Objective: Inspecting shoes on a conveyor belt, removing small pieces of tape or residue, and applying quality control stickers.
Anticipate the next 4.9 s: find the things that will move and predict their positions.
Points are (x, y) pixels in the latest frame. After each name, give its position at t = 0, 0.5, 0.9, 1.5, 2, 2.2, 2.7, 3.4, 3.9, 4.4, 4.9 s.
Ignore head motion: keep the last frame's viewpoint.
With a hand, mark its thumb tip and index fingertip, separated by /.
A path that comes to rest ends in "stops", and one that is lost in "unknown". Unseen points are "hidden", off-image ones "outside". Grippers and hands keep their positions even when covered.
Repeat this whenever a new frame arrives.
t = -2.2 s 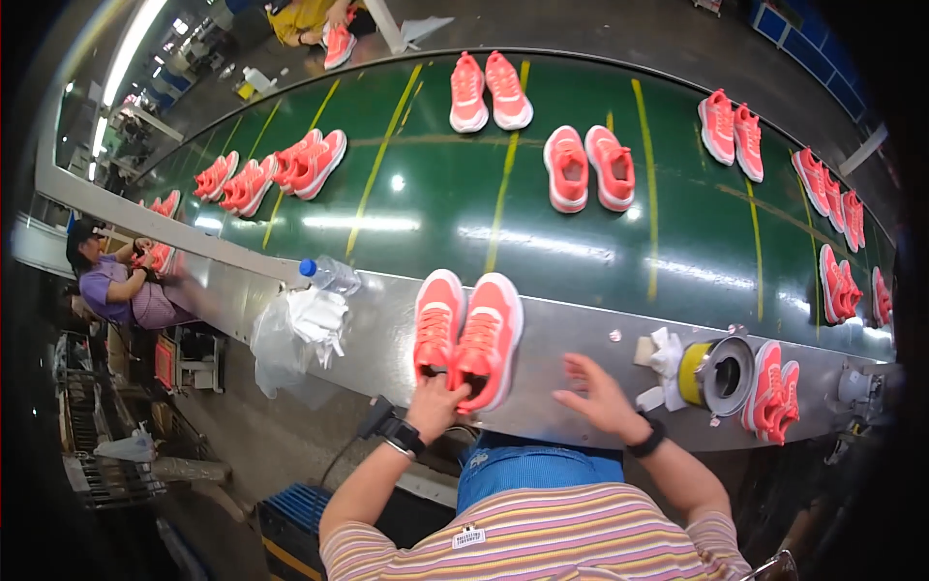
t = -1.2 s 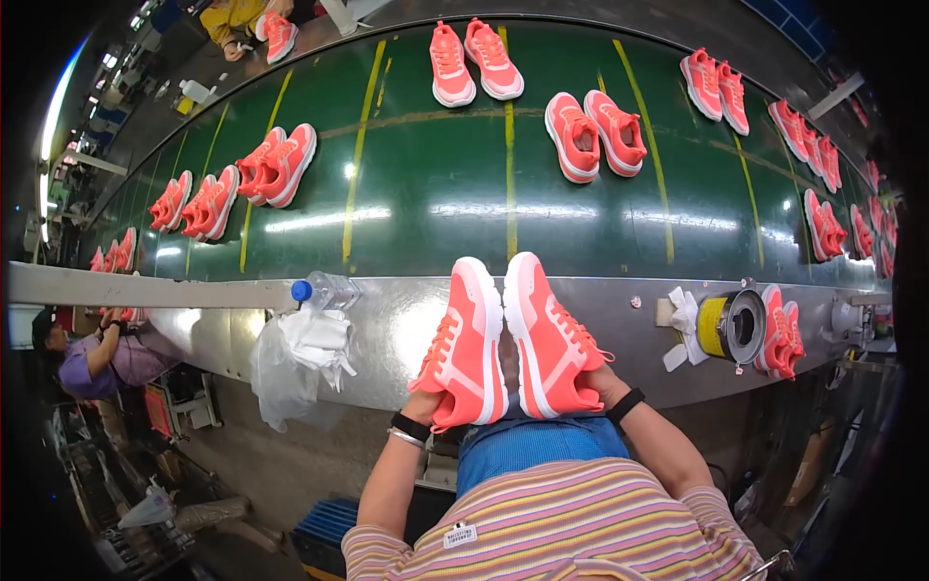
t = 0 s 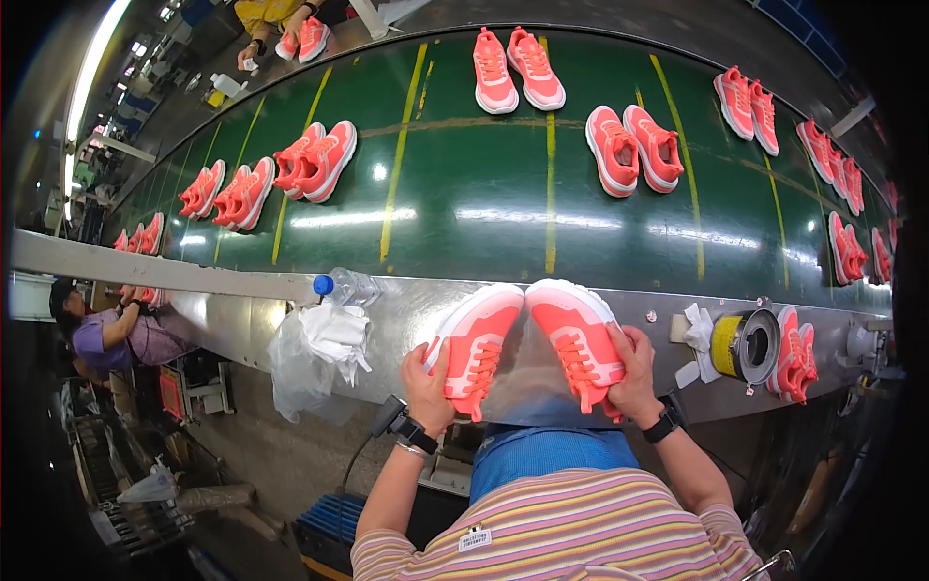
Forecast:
coral sneaker (left foot): (473, 346) (488, 348) (479, 356) (472, 352) (464, 337) (459, 323) (450, 298) (442, 296) (461, 325) (461, 315) (461, 315)
coral sneaker (right foot): (576, 343) (554, 344) (563, 347) (556, 347) (559, 329) (559, 312) (524, 286) (525, 287) (541, 325) (511, 328) (531, 355)
small white wiping cloth: (698, 325) (698, 325) (698, 325) (698, 325) (698, 325) (698, 325) (698, 325) (698, 325) (698, 325) (698, 325) (638, 342)
left hand: (459, 380)/(446, 340) (479, 372)/(451, 332) (454, 345)/(466, 341) (441, 337)/(461, 346) (432, 319)/(454, 326) (420, 306)/(450, 310) (425, 291)/(452, 283) (420, 289)/(458, 282) (430, 321)/(469, 319) (496, 351)/(481, 305) (519, 373)/(506, 322)
right hand: (596, 376)/(610, 327) (576, 368)/(587, 318) (589, 344)/(574, 337) (587, 338)/(570, 338) (597, 315)/(572, 329) (593, 303)/(564, 308) (556, 275)/(523, 269) (553, 282)/(514, 278) (577, 322)/(524, 324) (528, 368)/(542, 348) (652, 347)/(653, 330)

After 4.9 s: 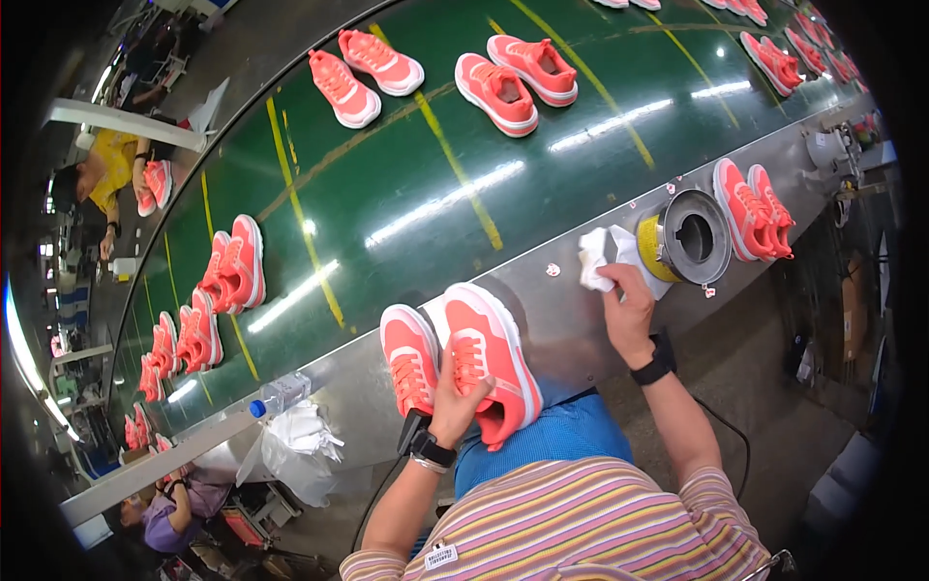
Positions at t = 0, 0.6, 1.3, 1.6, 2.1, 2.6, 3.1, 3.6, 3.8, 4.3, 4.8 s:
coral sneaker (left foot): (409, 359) (409, 359) (409, 359) (409, 359) (409, 359) (409, 359) (418, 378) (443, 417) (442, 416) (443, 415) (418, 356)
small white wiping cloth: (598, 275) (600, 276) (451, 288) (488, 322) (493, 332) (496, 318) (511, 323) (421, 385) (406, 358) (452, 429) (559, 357)
white cloth scrap: (592, 248) (533, 305) stops
left hand: (490, 380)/(455, 337) (495, 397)/(453, 356) (509, 398)/(460, 351) unknown
right hand: (608, 286)/(600, 272) (611, 291)/(606, 277) (465, 296)/(463, 297) (511, 333)/(499, 331) (512, 335)/(503, 333) (511, 325)/(506, 321) (526, 328)/(514, 318) (436, 380)/(432, 377) (417, 349)/(416, 349) (471, 424)/(464, 424) (563, 351)/(561, 342)

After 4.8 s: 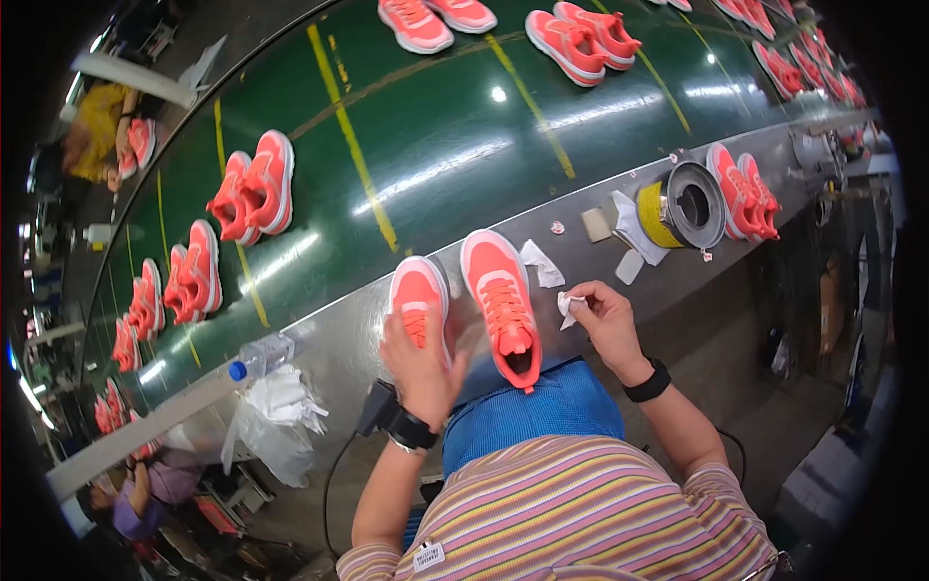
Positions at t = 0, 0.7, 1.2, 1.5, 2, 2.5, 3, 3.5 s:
coral sneaker (left foot): (418, 308) (419, 329) (419, 329) (431, 330) (601, 91) (689, 68) (703, 59) (703, 59)
coral sneaker (right foot): (501, 305) (481, 320) (497, 314) (491, 304) (689, 95) (715, 64) (727, 59) (727, 59)
coral sneaker (left foot): (565, 48) (565, 48) (565, 48) (565, 48) (565, 48) (571, 52) (548, 62) (360, 268)
coral sneaker (right foot): (599, 35) (599, 35) (599, 35) (599, 35) (599, 35) (599, 35) (633, 36) (431, 255)
small white wiping cloth: (569, 306) (516, 345) (568, 257) stops
left hand: (458, 355)/(433, 304) (486, 380)/(476, 354) (399, 386)/(364, 349) (445, 380)/(430, 351) (423, 299)/(417, 284) (619, 79)/(622, 48) (621, 71)/(594, 55) (437, 347)/(426, 318)
right hand: (570, 305)/(567, 295) (520, 346)/(516, 343) (561, 355)/(554, 330) (485, 388)/(460, 382) (698, 172)/(671, 141) (708, 101)/(709, 85) (740, 80)/(739, 67) (874, 406)/(887, 388)

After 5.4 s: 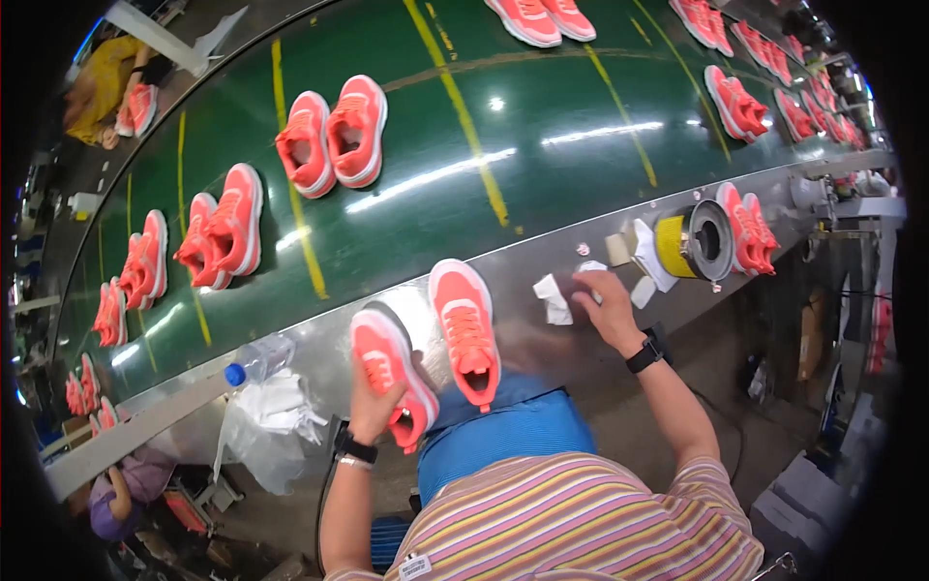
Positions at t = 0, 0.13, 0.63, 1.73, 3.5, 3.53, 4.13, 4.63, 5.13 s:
coral sneaker (left foot): (392, 375) (396, 392) (425, 413) (426, 415) (427, 416) (427, 417) (402, 384) (400, 346) (400, 346)
small white wiping cloth: (589, 272) (592, 276) (414, 354) (386, 355) (404, 373) (408, 380) (459, 418) (519, 331) (480, 303)
left hand: (402, 386)/(360, 349) (400, 399)/(359, 364) (417, 424)/(395, 385) (434, 425)/(402, 387) (426, 423)/(401, 386) (425, 423)/(401, 386) (404, 389)/(372, 353) (495, 346)/(438, 296) (476, 372)/(431, 321)
right hand: (583, 297)/(580, 279) (594, 290)/(594, 273) (443, 351)/(429, 351) (400, 346)/(397, 349) (413, 370)/(412, 369) (418, 376)/(416, 376) (472, 413)/(466, 412) (524, 327)/(520, 323) (489, 300)/(484, 298)

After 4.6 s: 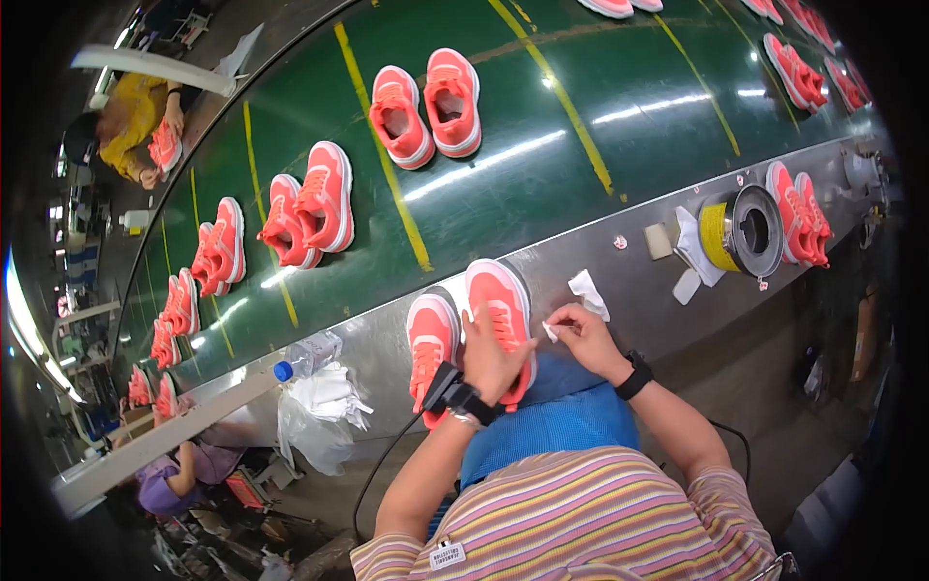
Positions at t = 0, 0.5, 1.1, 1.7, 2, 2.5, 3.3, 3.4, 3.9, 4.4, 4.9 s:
coral sneaker (left foot): (431, 349) (431, 349) (431, 349) (435, 350) (447, 340) (436, 355) (446, 343) (446, 341) (443, 383) (454, 406) (452, 438)
coral sneaker (right foot): (501, 322) (501, 345) (497, 340) (512, 332) (513, 337) (516, 353) (489, 344) (487, 341) (495, 325) stops
small white wiping cloth: (550, 331) (507, 306) (529, 370) (604, 305) (604, 305) (604, 305) (604, 305) (604, 305) (602, 309) (465, 359) (458, 392)
left hand: (526, 346)/(469, 298) (508, 371)/(464, 322) (507, 362)/(462, 313) (430, 388)/(418, 360) (438, 377)/(441, 362) (441, 396)/(397, 357) (452, 391)/(404, 357) (454, 388)/(403, 352) (446, 435)/(403, 378) (454, 460)/(414, 402) (443, 480)/(411, 437)
right hand: (557, 326)/(553, 322) (517, 301)/(513, 299) (539, 365)/(536, 363) (529, 370)/(537, 322) (528, 364)/(529, 314) (536, 374)/(548, 318) (527, 371)/(523, 323) (523, 367)/(517, 320) (598, 318)/(595, 296) (474, 363)/(472, 351) (459, 397)/(458, 393)

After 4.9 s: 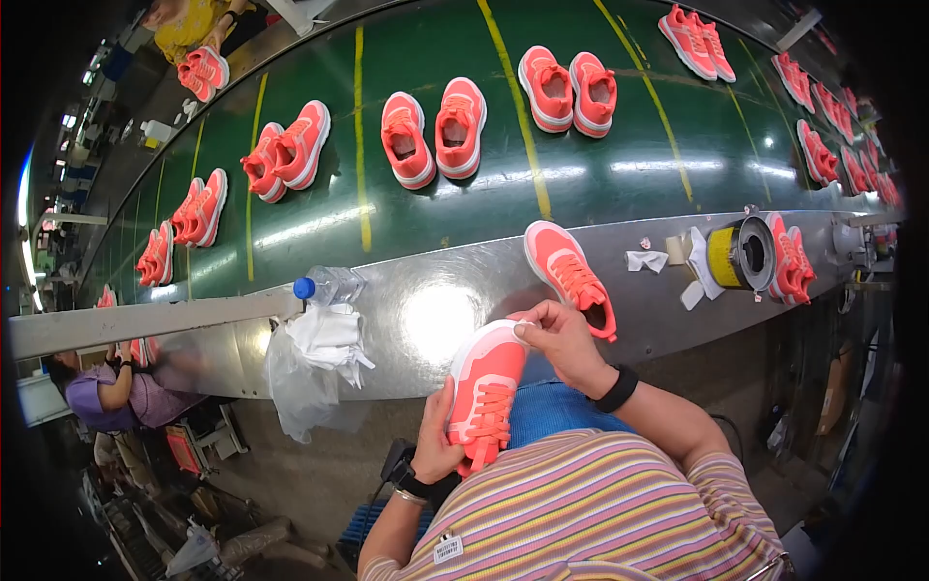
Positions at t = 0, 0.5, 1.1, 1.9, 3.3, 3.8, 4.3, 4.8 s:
coral sneaker (left foot): (486, 389) (481, 405) (487, 401) (485, 416) (485, 422) (491, 424) (497, 428) (509, 398)
small white wiping cloth: (521, 325) (530, 344) (525, 322) (519, 338) (521, 347) (542, 360) (547, 364) (665, 295)
left hand: (468, 435)/(450, 376) (451, 446)/(442, 387) (492, 361)/(484, 357) (491, 382)/(476, 380) (492, 390)/(483, 389) (501, 394)/(488, 393) (508, 398)/(495, 396) (513, 364)/(510, 351)
right hand: (522, 330)/(523, 325) (528, 344)/(521, 335) (533, 320)/(528, 311) (519, 349)/(513, 335) (518, 363)/(515, 353) (534, 371)/(530, 360) (540, 375)/(535, 363) (661, 299)/(662, 291)

